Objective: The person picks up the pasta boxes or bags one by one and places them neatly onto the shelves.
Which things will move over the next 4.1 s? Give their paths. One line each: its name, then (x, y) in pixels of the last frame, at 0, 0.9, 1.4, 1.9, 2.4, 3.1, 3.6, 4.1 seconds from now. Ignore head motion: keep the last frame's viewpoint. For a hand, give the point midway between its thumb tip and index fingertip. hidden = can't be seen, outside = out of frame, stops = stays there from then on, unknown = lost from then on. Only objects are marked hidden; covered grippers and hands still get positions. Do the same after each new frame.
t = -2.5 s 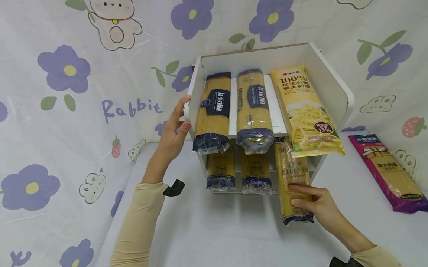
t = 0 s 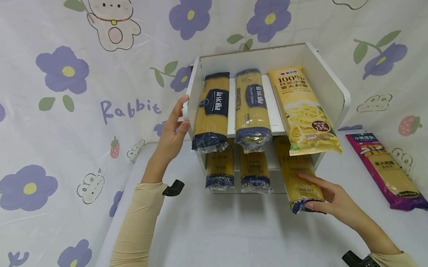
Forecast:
right hand: (298, 183) (313, 195) (300, 199) (298, 193) (336, 182) (386, 158) (387, 168) (383, 171)

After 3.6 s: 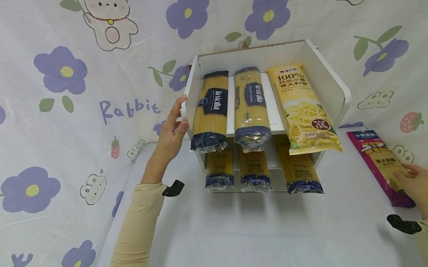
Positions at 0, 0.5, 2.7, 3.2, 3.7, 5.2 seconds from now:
magenta pasta bag: (384, 168) (383, 167) hidden hidden (380, 156) (389, 107)

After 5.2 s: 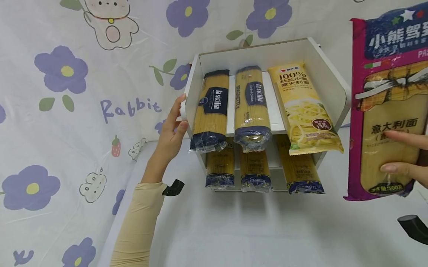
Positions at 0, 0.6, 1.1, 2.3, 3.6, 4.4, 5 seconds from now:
magenta pasta bag: (391, 108) (289, 147) (248, 190) (245, 220) (260, 207) (254, 202) (243, 196)
right hand: (367, 143) (306, 177) (272, 200) (260, 218) (261, 202) (252, 194) (244, 190)

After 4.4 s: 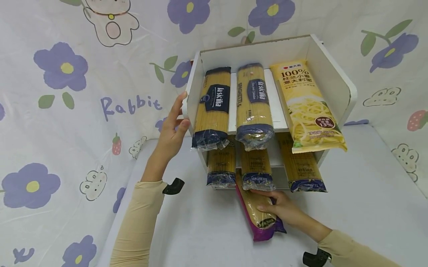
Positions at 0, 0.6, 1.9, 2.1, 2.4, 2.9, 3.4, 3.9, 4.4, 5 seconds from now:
magenta pasta bag: (255, 200) (244, 194) (230, 195) (230, 194) (230, 195) (229, 196) (228, 195) (228, 192) stops
right hand: (253, 192) (245, 189) (230, 200) (230, 199) (229, 201) (229, 200) (230, 209) (229, 202) (227, 218) (228, 219)

